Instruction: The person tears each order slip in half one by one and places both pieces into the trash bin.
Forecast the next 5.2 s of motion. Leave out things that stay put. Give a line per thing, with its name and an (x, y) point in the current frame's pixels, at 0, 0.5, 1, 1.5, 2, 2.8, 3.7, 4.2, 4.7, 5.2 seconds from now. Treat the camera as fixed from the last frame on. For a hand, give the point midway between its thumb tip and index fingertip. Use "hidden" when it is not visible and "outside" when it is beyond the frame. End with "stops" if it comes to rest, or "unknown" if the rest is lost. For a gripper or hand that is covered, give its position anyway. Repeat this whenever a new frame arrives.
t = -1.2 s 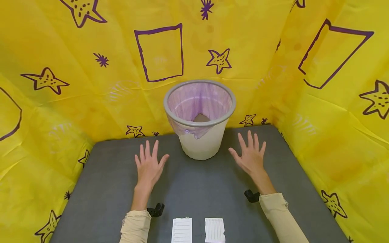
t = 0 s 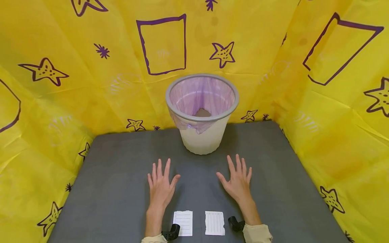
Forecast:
white lined order slip: (183, 223) (183, 223) (183, 223) (183, 223) (183, 225) (191, 193) (202, 177) (203, 172) (205, 170) (205, 169)
left hand: (172, 169) (175, 170) (175, 176) (180, 209) (180, 221) (189, 189) (196, 169) stops
right hand: (221, 167) (215, 170) (205, 176) (184, 212) (185, 221) (190, 189) (197, 168) (201, 163) (205, 160) (205, 160)

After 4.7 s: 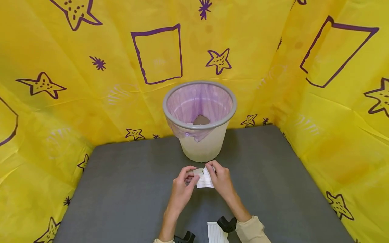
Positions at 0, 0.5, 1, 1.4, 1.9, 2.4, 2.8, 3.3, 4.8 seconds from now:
white lined order slip: (204, 178) (204, 177) (218, 173) (216, 177) (238, 173) (248, 157) (254, 128) (251, 107) hidden
white half of order slip: hidden hidden (187, 174) (185, 175) (165, 178) (153, 164) (145, 135) (148, 105) hidden
left hand: (196, 175) (196, 175) (184, 173) (179, 176) (160, 180) (147, 164) (139, 135) (143, 105) (191, 91)
right hand: (204, 168) (204, 168) (215, 164) (215, 168) (237, 164) (246, 148) (252, 120) (247, 97) (205, 88)

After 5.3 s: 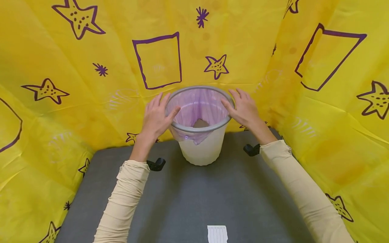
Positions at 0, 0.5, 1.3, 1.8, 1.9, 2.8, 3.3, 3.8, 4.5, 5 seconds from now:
left hand: (172, 100) (146, 113) (154, 143) (168, 176) (169, 177) (176, 181) (186, 188) (194, 199) (194, 205) (202, 213)
right hand: (224, 95) (243, 104) (237, 132) (230, 165) (230, 165) (221, 182) (216, 190) (213, 204) (211, 209) (213, 220)

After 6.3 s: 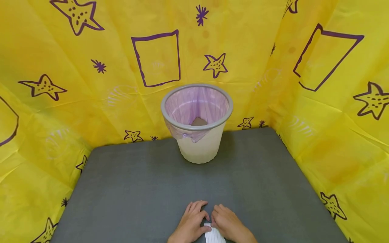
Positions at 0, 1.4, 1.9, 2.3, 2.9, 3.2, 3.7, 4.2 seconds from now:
white lined order slip: (214, 235) (198, 179) (197, 146) (204, 141) (238, 128) (244, 127) (253, 109) (230, 94)
white half of order slip: hidden hidden hidden (182, 140) (146, 139) (143, 139) (133, 116) (158, 98)
left hand: (207, 228) (194, 171) (189, 138) (178, 133) (139, 129) (136, 129) (127, 108) (153, 90)
right hand: (210, 226) (196, 171) (195, 137) (202, 132) (238, 119) (245, 117) (253, 101) (229, 88)

